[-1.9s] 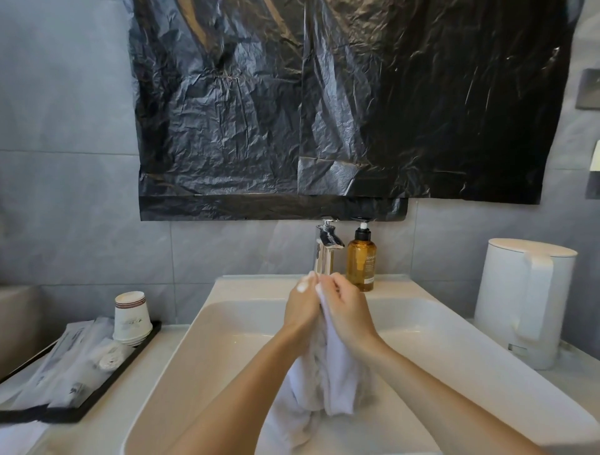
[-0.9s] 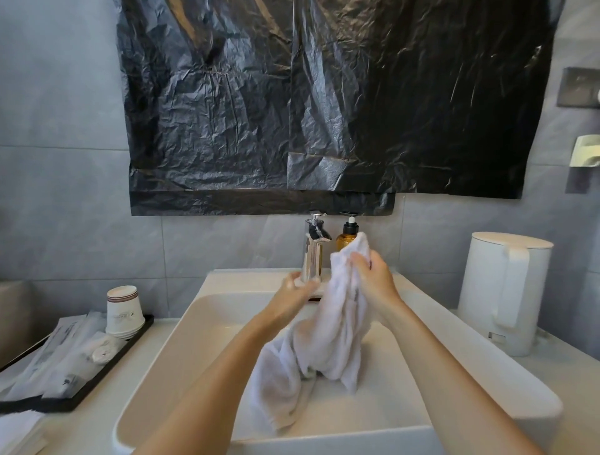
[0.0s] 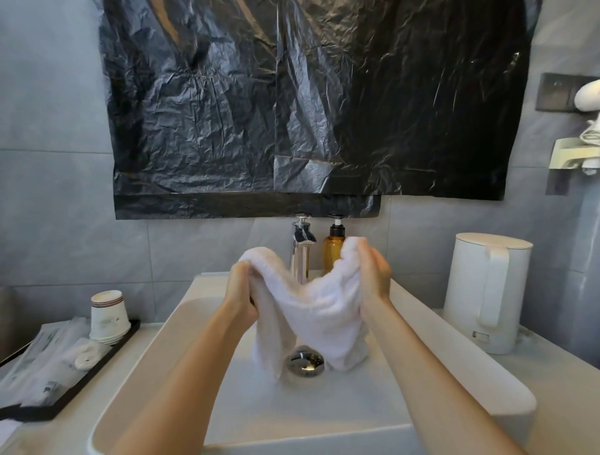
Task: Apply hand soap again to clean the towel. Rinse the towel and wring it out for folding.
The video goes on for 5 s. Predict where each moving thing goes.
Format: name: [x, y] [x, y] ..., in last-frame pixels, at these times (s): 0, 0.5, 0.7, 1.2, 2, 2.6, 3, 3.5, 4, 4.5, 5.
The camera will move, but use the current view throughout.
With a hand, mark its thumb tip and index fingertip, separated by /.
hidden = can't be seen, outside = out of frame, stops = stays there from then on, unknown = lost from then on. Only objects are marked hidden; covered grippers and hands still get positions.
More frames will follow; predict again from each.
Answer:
white towel: [311, 310] [307, 346] [306, 343] [301, 334] [304, 337] [304, 337] [302, 332] [324, 323] [325, 320] [306, 301] [307, 350]
left hand: [257, 271]/[274, 270] [295, 283]/[311, 281] [306, 285]/[310, 282] [284, 274]/[279, 268] [293, 274]/[286, 263] [285, 274]/[274, 263] [282, 267]/[278, 258] [323, 284]/[308, 292] [324, 280]/[320, 281] [253, 252]/[251, 255] [304, 268]/[314, 277]
right hand: [356, 244]/[349, 252] [312, 258]/[308, 282] [324, 263]/[320, 276] [314, 226]/[318, 211] [296, 203]/[293, 200] [313, 263]/[310, 274] [294, 286]/[292, 291] [350, 234]/[346, 240] [356, 232]/[348, 237] [312, 258]/[324, 276] [314, 265]/[310, 281]

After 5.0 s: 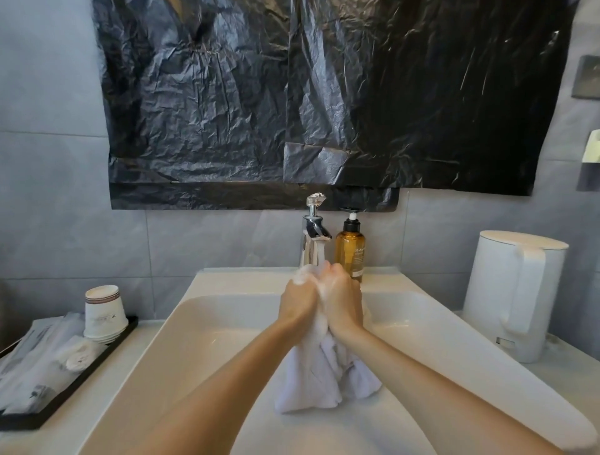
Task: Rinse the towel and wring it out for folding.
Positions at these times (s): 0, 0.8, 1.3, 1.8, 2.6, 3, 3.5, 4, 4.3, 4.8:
white towel: [319, 356] [324, 335] [331, 322] [319, 358] [330, 321] [335, 316] [335, 346] [325, 352] [322, 337] [323, 319]
left hand: [317, 266]/[327, 276] [288, 265]/[301, 270] [300, 263]/[304, 274] [308, 259]/[319, 278] [306, 262]/[301, 267] [301, 260]/[283, 269] [322, 250]/[341, 269] [308, 257]/[317, 275] [288, 247]/[292, 256] [301, 249]/[310, 265]
right hand: [328, 263]/[323, 280] [313, 258]/[320, 280] [358, 235]/[356, 248] [313, 261]/[314, 267] [344, 257]/[337, 264] [327, 261]/[333, 271] [328, 249]/[324, 269] [321, 260]/[317, 263] [297, 308]/[304, 300] [319, 264]/[328, 252]

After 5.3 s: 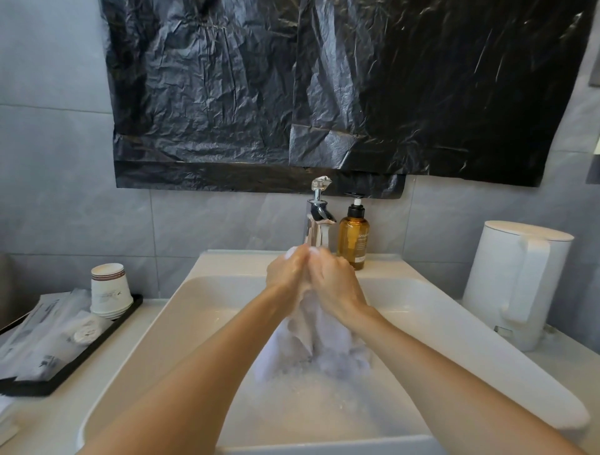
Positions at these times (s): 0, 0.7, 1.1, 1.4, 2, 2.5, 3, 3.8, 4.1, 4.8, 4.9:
white towel: [317, 333] [321, 264] [319, 319] [318, 325] [314, 268] [317, 328] [318, 312] [307, 330] [307, 331] [304, 317] [301, 322]
left hand: [304, 245]/[312, 254] [289, 234]/[289, 242] [315, 237]/[323, 253] [306, 248]/[308, 262] [269, 247]/[269, 236] [309, 236]/[320, 245] [299, 236]/[308, 244] [309, 253]/[323, 264] [312, 262]/[309, 271] [302, 241]/[298, 248] [295, 239]/[291, 250]
right hand: [313, 248]/[307, 258] [345, 244]/[342, 235] [315, 243]/[309, 272] [320, 248]/[318, 247] [335, 245]/[343, 243] [306, 238]/[311, 250] [311, 254]/[320, 249] [316, 240]/[315, 246] [332, 245]/[324, 261] [307, 241]/[307, 235] [306, 244]/[305, 236]

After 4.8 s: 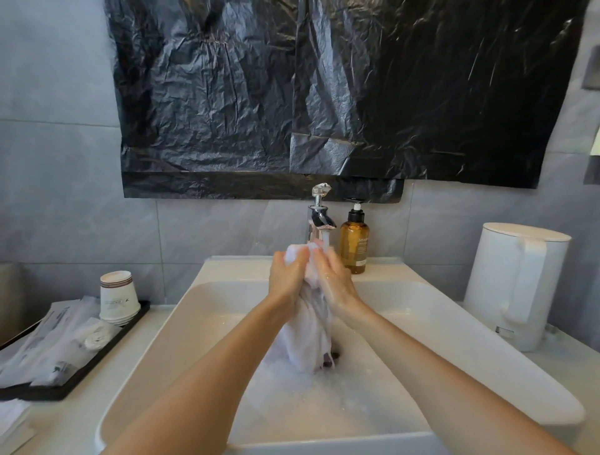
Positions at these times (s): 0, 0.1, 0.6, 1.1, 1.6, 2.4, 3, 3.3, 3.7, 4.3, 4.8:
white towel: [307, 321] [304, 325] [307, 330] [329, 300] [325, 309] [326, 261] [367, 178] [350, 230] [339, 256] [319, 300] [323, 320]
left hand: [304, 247]/[300, 254] [297, 244]/[293, 255] [312, 248]/[317, 271] [345, 308]/[325, 296] [336, 270]/[331, 275] [324, 248]/[311, 240] [272, 125]/[267, 119] [259, 144]/[264, 145] [244, 189]/[231, 207] [276, 241]/[286, 258] [305, 247]/[319, 259]
right hand: [309, 247]/[308, 240] [308, 249]/[306, 242] [320, 249]/[320, 270] [374, 223]/[356, 248] [342, 278]/[348, 278] [358, 231]/[361, 247] [409, 58]/[405, 76] [424, 116]/[421, 134] [416, 224]/[453, 211] [352, 250]/[348, 259] [319, 249]/[311, 254]

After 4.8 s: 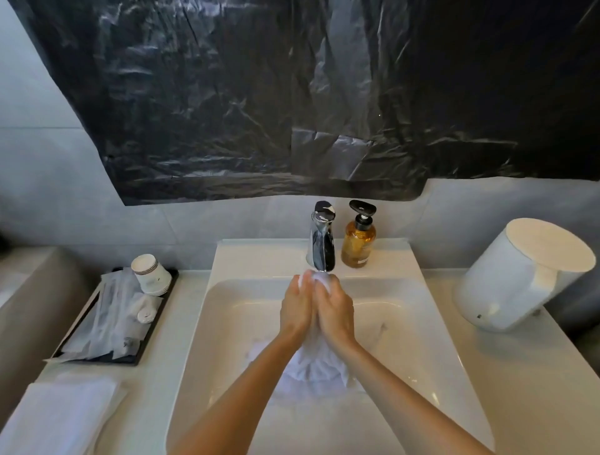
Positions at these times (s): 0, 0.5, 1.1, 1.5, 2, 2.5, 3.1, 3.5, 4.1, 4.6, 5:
white towel: [314, 356] [324, 344] [327, 348] [322, 367] [316, 338] [317, 356] [321, 339] [317, 336] [325, 340] [317, 346] [324, 341]
left hand: [305, 274]/[318, 282] [320, 279]/[321, 283] [279, 300]/[263, 276] [279, 321]/[299, 321] [298, 293]/[300, 296] [314, 277]/[319, 294] [306, 274]/[308, 294] [311, 268]/[326, 292] [334, 310]/[320, 285] [318, 295]/[309, 295] [325, 289]/[319, 310]
right hand: [317, 279]/[310, 281] [330, 278]/[320, 280] [363, 291]/[382, 274] [358, 353]/[366, 348] [346, 292]/[341, 285] [321, 272]/[320, 282] [327, 270]/[339, 272] [328, 312]/[330, 293] [328, 276]/[325, 282] [314, 273]/[319, 283] [319, 277]/[325, 289]

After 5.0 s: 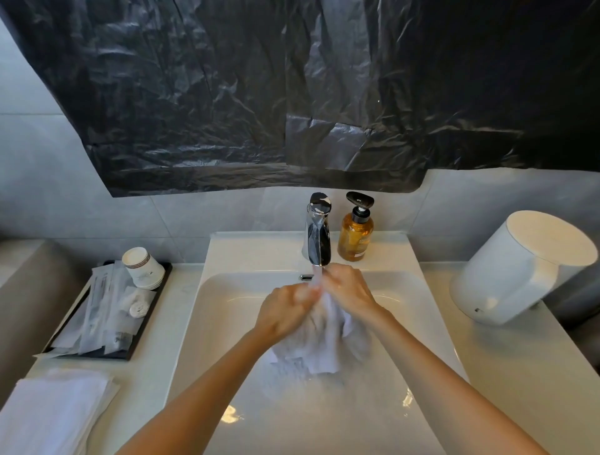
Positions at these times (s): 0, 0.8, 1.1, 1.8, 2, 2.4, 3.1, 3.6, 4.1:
white towel: [319, 336] [343, 301] [330, 318] [325, 321] [322, 324] [318, 333] [327, 339] [324, 334] [337, 321]
left hand: [320, 283]/[314, 304] [315, 267]/[335, 285] [327, 291]/[320, 296] [309, 262]/[308, 276] [322, 303]/[305, 279] [279, 311]/[292, 295] [312, 288]/[316, 291] [313, 270]/[316, 277] [334, 271]/[317, 256]
right hand: [315, 271]/[321, 283] [356, 257]/[342, 266] [325, 267]/[329, 264] [330, 263]/[341, 259] [340, 271]/[355, 270] [337, 351]/[331, 307] [336, 290]/[332, 285] [322, 266]/[323, 282] [334, 258]/[341, 285]

